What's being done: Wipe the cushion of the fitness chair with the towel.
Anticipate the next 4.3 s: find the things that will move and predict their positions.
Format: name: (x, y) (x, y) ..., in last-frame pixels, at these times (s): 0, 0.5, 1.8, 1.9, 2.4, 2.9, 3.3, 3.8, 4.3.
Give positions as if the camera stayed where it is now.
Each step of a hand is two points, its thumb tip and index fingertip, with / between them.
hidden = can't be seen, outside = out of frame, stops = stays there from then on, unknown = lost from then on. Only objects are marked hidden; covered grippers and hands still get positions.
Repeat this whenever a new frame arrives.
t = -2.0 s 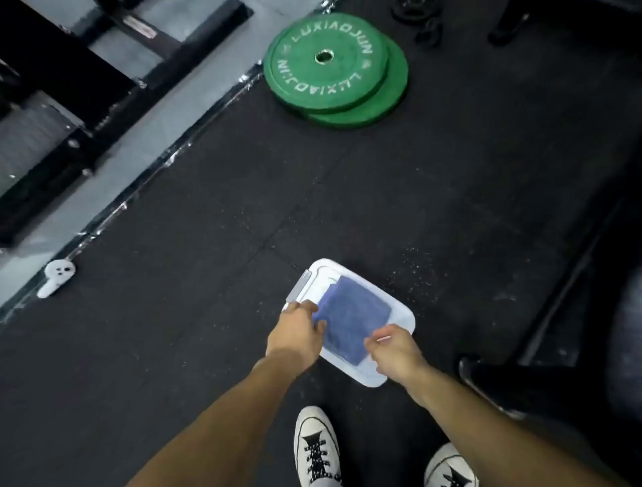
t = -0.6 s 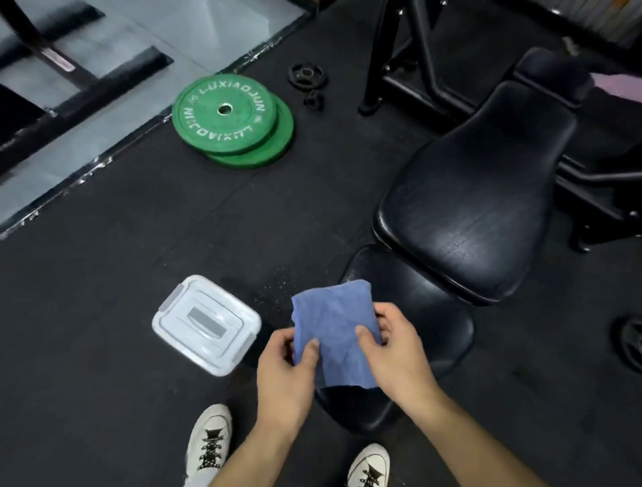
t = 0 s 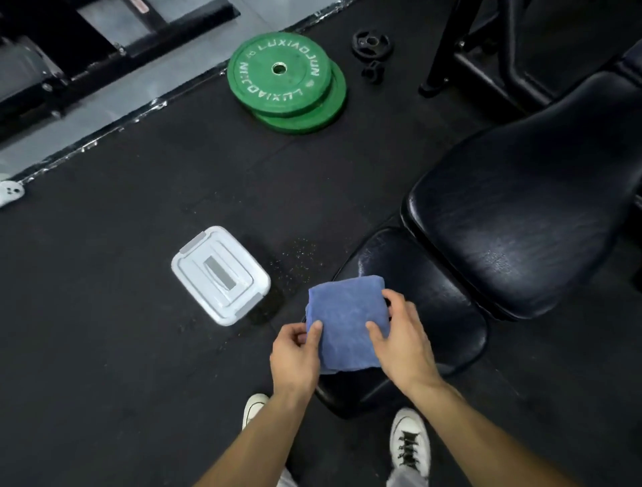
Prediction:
blue folded towel: (347, 323) (355, 331) (363, 275) (376, 256) (336, 335) (390, 360) (431, 339) (387, 253) (424, 294)
left hand: (317, 321)/(312, 330) (328, 349)/(323, 356) (289, 372)/(291, 356) (290, 372)/(292, 355) (280, 379)/(298, 355) (296, 362)/(310, 357) (362, 346)/(351, 314) stops
right hand: (369, 321)/(382, 291) (378, 320)/(371, 289) (357, 268)/(344, 251) (369, 249)/(359, 230) (311, 360)/(299, 330) (382, 396)/(356, 362) (409, 352)/(396, 315) (358, 262)/(353, 239) (398, 305)/(393, 267)

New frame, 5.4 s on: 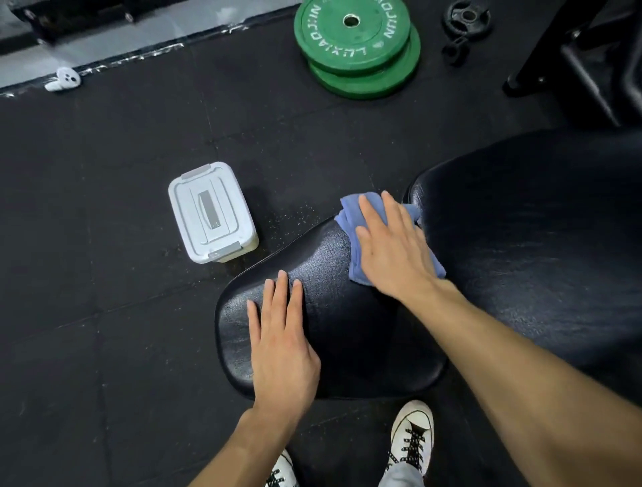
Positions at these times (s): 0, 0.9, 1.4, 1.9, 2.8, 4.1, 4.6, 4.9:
blue folded towel: (386, 239) (486, 294) (491, 285) (463, 204) (483, 281) (478, 184) (570, 303) (595, 291)
left hand: (287, 346)/(291, 282) (408, 286)/(399, 249) (432, 275)/(409, 239) (431, 279)/(411, 243) (428, 278)/(409, 240) (434, 273)/(412, 241) (450, 270)/(432, 238) (524, 242)/(505, 212)
right hand: (365, 229)/(369, 199) (483, 307)/(486, 263) (464, 298)/(461, 262) (435, 216)/(430, 185) (457, 309)/(437, 273) (458, 197)/(447, 164) (552, 325)/(534, 281) (570, 305)/(556, 264)

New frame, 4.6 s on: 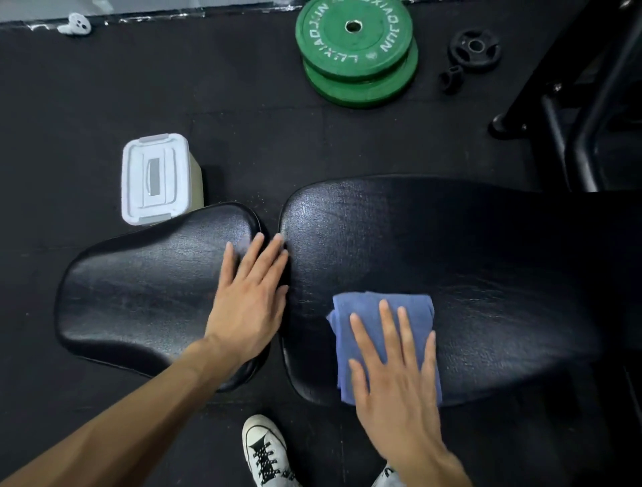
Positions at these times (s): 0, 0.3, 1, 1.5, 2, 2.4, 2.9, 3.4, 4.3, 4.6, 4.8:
blue folded towel: (385, 347) (416, 342) (421, 207) (447, 335) (476, 288) (479, 208) (551, 315) (555, 245) (599, 310) (612, 267) (621, 222)
left hand: (284, 285)/(283, 251) (365, 277)/(364, 244) (366, 278)/(366, 243) (365, 277)/(365, 244) (366, 276)/(366, 243) (403, 263)/(401, 237) (468, 276)/(459, 240) (468, 277)/(459, 240) (467, 278)/(458, 241) (474, 279)/(465, 242) (553, 274)/(546, 235)
right hand: (360, 363)/(363, 317) (387, 350)/(395, 307) (399, 209)/(402, 175) (426, 347)/(425, 307) (453, 298)/(457, 262) (458, 214)/(462, 180) (523, 331)/(528, 291) (528, 253)/(532, 220) (570, 317)/(580, 282) (582, 270)/(591, 235) (594, 226)/(605, 191)

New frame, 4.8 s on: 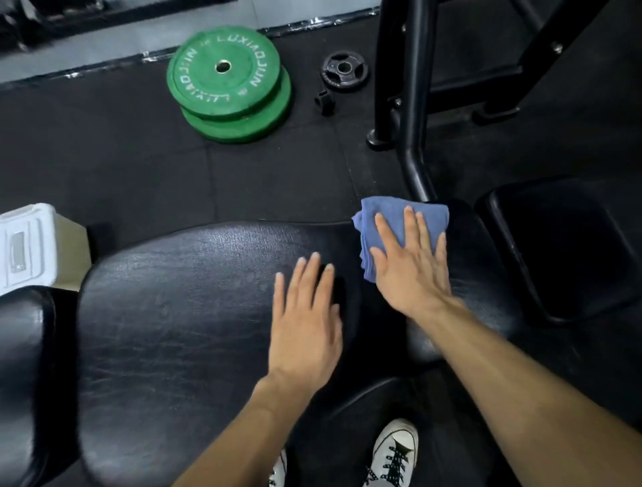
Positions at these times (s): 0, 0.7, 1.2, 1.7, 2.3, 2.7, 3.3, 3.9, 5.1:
blue folded towel: (401, 239) (444, 290) (458, 292) (445, 218) (491, 292) (497, 332) (495, 262) (544, 230) (570, 179)
left hand: (330, 307)/(326, 267) (376, 293)/(368, 255) (375, 294)/(367, 256) (375, 297)/(368, 256) (377, 293)/(370, 254) (455, 266)/(453, 237) (454, 273)/(452, 239) (445, 274)/(451, 238) (486, 228)/(483, 201)
right hand: (378, 247)/(387, 211) (421, 304)/(429, 266) (429, 305)/(441, 267) (419, 218)/(424, 198) (460, 306)/(477, 269) (466, 344)/(480, 312) (472, 279)/(481, 241) (513, 237)/(518, 205) (559, 164)/(562, 171)

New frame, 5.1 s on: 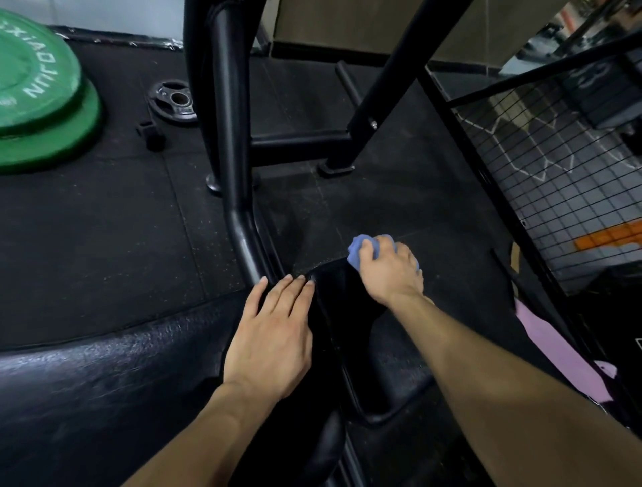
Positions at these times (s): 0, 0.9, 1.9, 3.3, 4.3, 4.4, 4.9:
blue folded towel: (381, 255) (398, 315) (384, 393) (429, 336) (350, 260) (344, 265) (327, 280)
left hand: (303, 322)/(303, 285) (306, 321)/(303, 284) (304, 320)/(302, 282) (306, 321)/(302, 282) (303, 317)/(300, 283) (296, 313)/(293, 272) (230, 333)/(229, 293)
right hand: (370, 243)/(376, 244) (376, 316)/(396, 291) (358, 402)/(387, 369) (422, 292)/(407, 303) (323, 240)/(326, 259) (313, 247)/(317, 265) (301, 287)/(303, 297)

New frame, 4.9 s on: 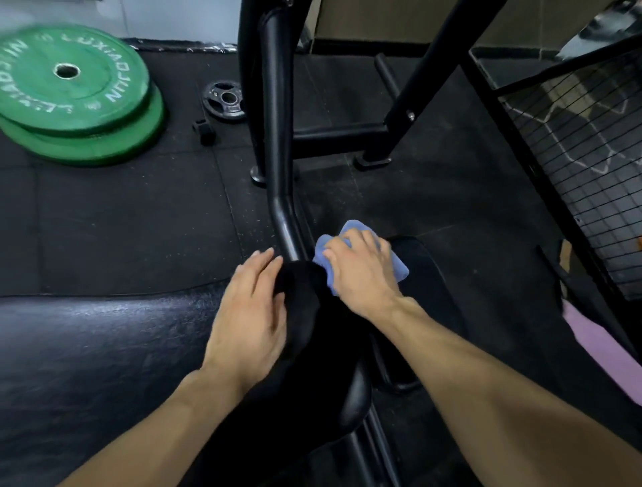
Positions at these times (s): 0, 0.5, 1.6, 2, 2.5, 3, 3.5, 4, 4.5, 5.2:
blue folded towel: (359, 258) (304, 318) (269, 283) (294, 319) (326, 365) (278, 338) (273, 444) (327, 396) (175, 484) (213, 418)
left hand: (275, 297)/(274, 263) (208, 395)/(198, 341) (172, 405)/(187, 341) (172, 404)/(185, 344) (173, 399)/(183, 342) (157, 403)/(178, 339) outside/(98, 409) outside/(88, 403) outside/(91, 407) (108, 462)/(147, 390)
right hand: (335, 263)/(337, 273) (268, 320)/(289, 283) (230, 277)/(245, 261) (259, 328)/(280, 287) (291, 361)/(311, 318) (241, 349)/(260, 304) (251, 453)/(267, 397) (300, 386)/(329, 348) outside/(160, 440) (175, 409)/(215, 369)

